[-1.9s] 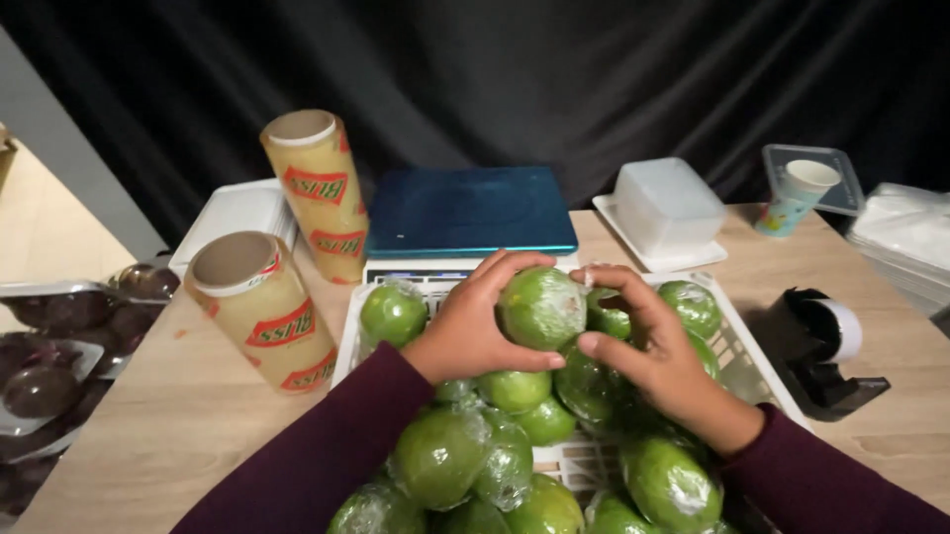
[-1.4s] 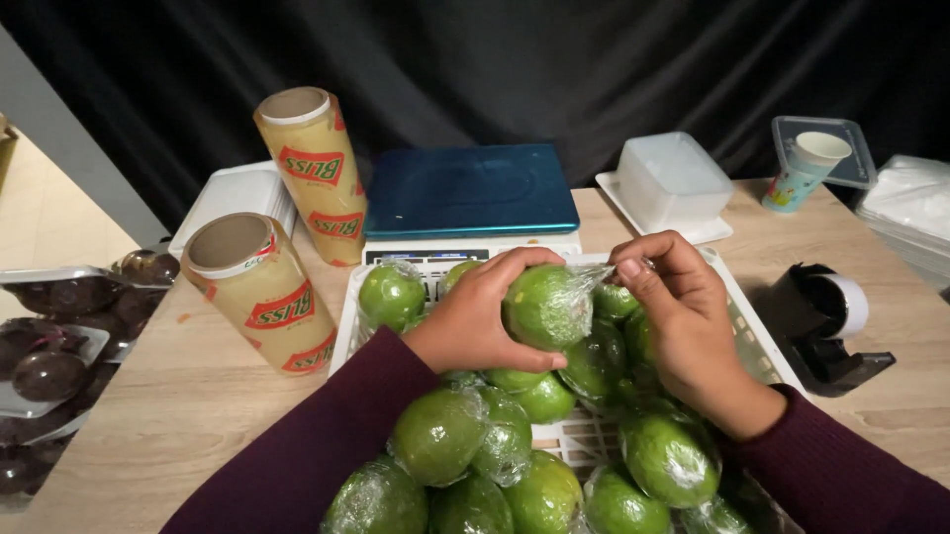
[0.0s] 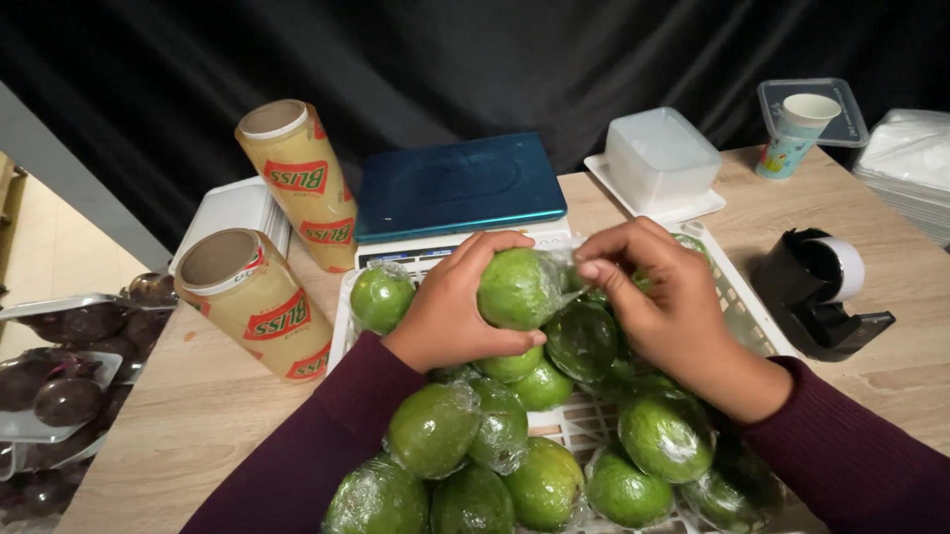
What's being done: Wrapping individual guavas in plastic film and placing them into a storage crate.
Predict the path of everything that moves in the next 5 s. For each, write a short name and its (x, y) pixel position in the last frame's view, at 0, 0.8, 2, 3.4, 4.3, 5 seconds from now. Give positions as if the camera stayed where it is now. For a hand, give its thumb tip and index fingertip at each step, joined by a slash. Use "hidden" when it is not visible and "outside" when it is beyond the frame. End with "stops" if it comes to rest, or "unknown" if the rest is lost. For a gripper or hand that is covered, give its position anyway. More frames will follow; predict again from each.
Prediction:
green guava wrapped in plastic film: (520, 289) (510, 295) (513, 292) (506, 280) (502, 271) (494, 260)
left hand: (533, 339)/(532, 242) (532, 348)/(527, 241) (531, 337)/(525, 242) (533, 314)/(520, 250) (528, 302)/(511, 231) (525, 301)/(494, 220)
right hand: (574, 267)/(573, 260) (548, 310)/(555, 299) (580, 278)/(572, 282) (593, 254)/(572, 234) (590, 259)/(591, 264) outside

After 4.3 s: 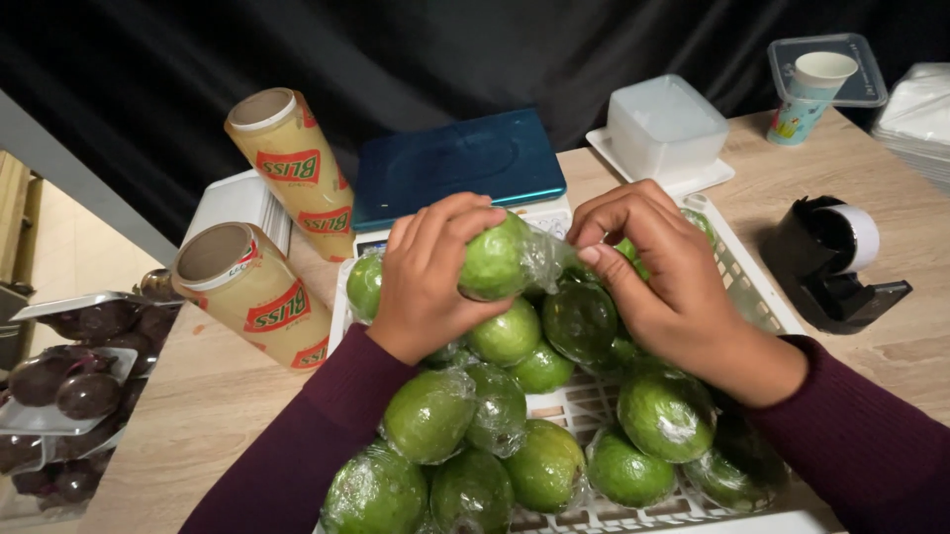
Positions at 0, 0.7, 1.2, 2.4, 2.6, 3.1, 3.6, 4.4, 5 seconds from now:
green guava wrapped in plastic film: (493, 257) (487, 245) (489, 255) (524, 355) (505, 309) (527, 286) (504, 266) (549, 266) (483, 254)
left hand: (524, 286)/(500, 214) (521, 286)/(484, 204) (524, 293)/(481, 213) (540, 308)/(570, 331) (510, 256)/(559, 270) (480, 235)/(506, 238) (461, 205)/(468, 221) (526, 327)/(507, 291) (520, 303)/(487, 211)
right hand: (582, 241)/(584, 246) outside (543, 247)/(555, 241) (505, 278)/(517, 283) (541, 225)/(527, 211) (523, 325)/(526, 213) (492, 303)/(510, 208) (582, 223)/(553, 204) (865, 122)/(855, 137)

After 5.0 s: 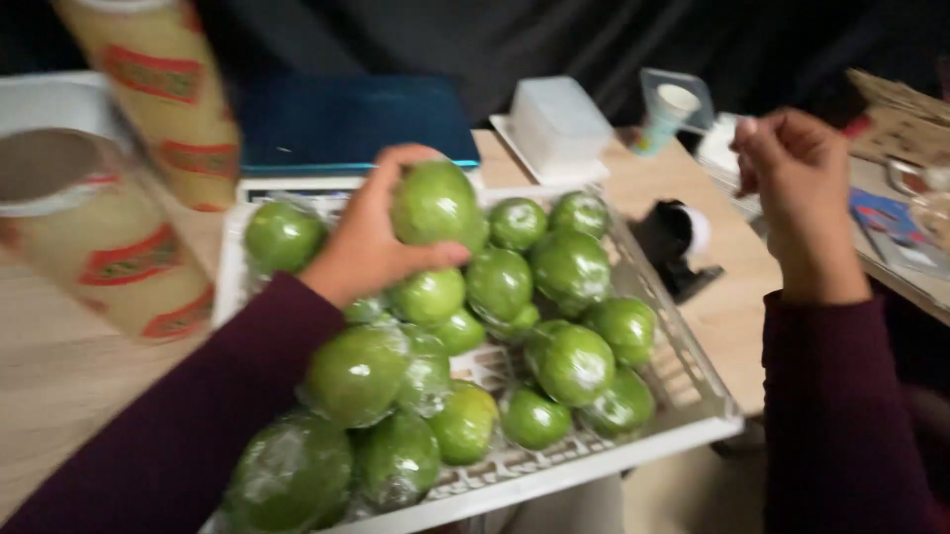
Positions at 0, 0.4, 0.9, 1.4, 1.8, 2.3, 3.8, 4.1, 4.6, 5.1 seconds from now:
green guava wrapped in plastic film: (435, 206) (413, 189) (415, 192) (415, 191) (415, 192) (402, 183) (409, 183) (418, 192) (437, 205) (439, 211)
left hand: (470, 259)/(441, 162) (449, 230)/(406, 149) (452, 236)/(411, 154) (451, 235)/(410, 155) (450, 235)/(410, 154) (434, 210)/(397, 146) (417, 179)/(399, 146) (426, 190)/(418, 151) (446, 184)/(440, 154) (444, 179)/(443, 160)
right hand: (737, 135)/(729, 146) (713, 247)/(706, 267) (715, 244)/(716, 251) (724, 265)/(726, 269) (713, 271)/(716, 288) (711, 281)/(712, 288) unknown

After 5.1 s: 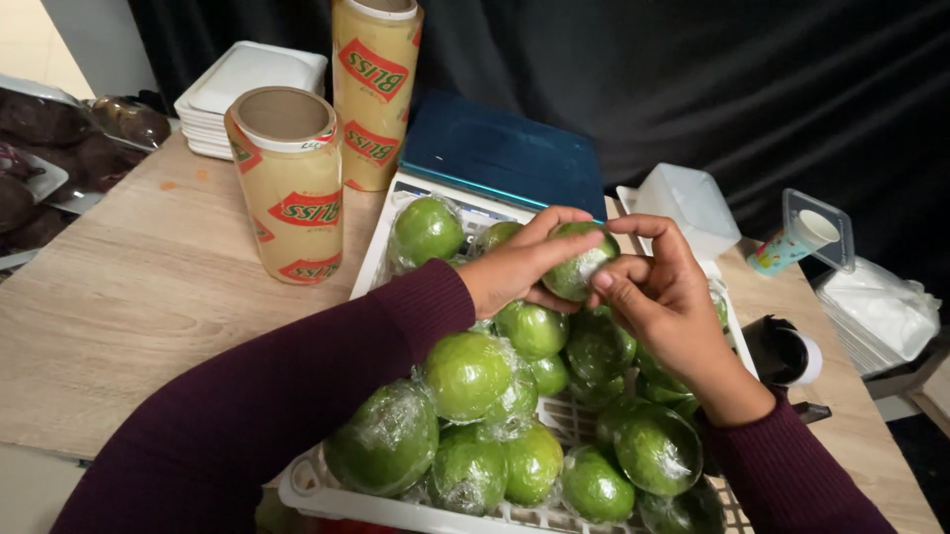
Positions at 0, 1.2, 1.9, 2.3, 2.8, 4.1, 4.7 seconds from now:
green guava wrapped in plastic film: (580, 261) (590, 244) (604, 270) (594, 287) (593, 292) (591, 284) (591, 261)
left hand: (606, 236)/(594, 217) (611, 278)/(598, 196) (605, 331)/(629, 217) (589, 337)/(632, 238) (577, 337)/(626, 262) (583, 331)/(625, 243) (587, 311)/(619, 218)
right hand: (599, 275)/(612, 220) (626, 265)/(638, 231) (597, 315)/(630, 232) (639, 276)/(643, 269) (666, 279)/(681, 246) (648, 287)/(646, 267) (670, 268)/(682, 254)

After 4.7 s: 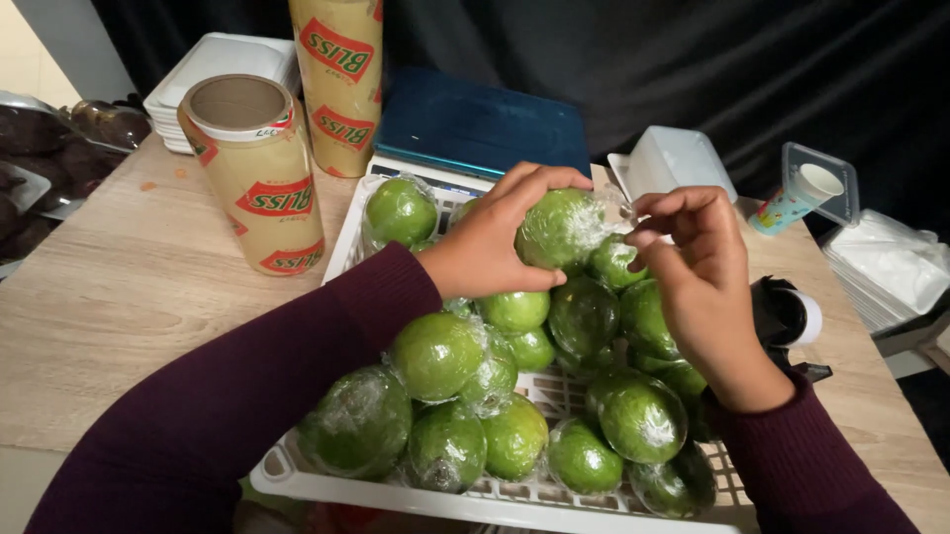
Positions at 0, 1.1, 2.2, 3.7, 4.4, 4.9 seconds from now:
green guava wrapped in plastic film: (560, 230) (554, 227) (553, 244) (580, 343) (591, 264) (612, 220)
left hand: (560, 282)/(585, 182) (553, 276)/(577, 188) (544, 296)/(587, 215) (600, 299)/(572, 322) (598, 193)/(592, 213) (606, 145)/(607, 158)
right hand: (642, 231)/(653, 215) (628, 257)/(633, 219) (633, 258)/(655, 230) (603, 255)/(598, 262) (618, 267)/(646, 187) (683, 197)/(589, 192)

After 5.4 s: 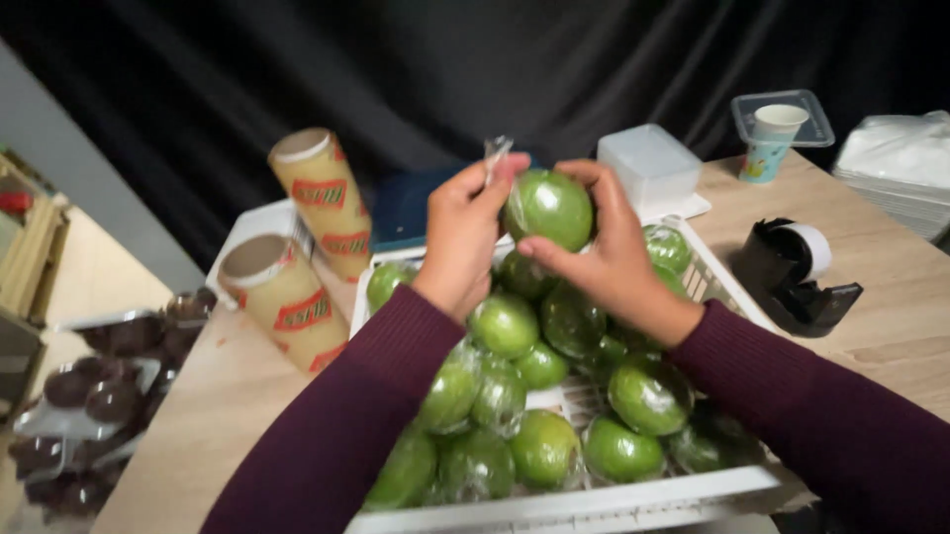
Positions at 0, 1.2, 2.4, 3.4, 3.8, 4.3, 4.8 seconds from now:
green guava wrapped in plastic film: (548, 212) (510, 252) (531, 262) (561, 256) (570, 252) (556, 281) (549, 275)
left hand: (512, 165)/(521, 159) (454, 225)/(457, 211) (480, 238)/(484, 243) (526, 250)/(532, 237) (547, 267)/(546, 252) (542, 339)/(541, 246) (546, 323)/(544, 257)
right hand: (523, 248)/(560, 166) (507, 257)/(531, 208) (518, 276)/(554, 235) (590, 232)/(595, 228) (606, 216)/(606, 226) (588, 239)/(558, 247) (590, 220)/(573, 240)

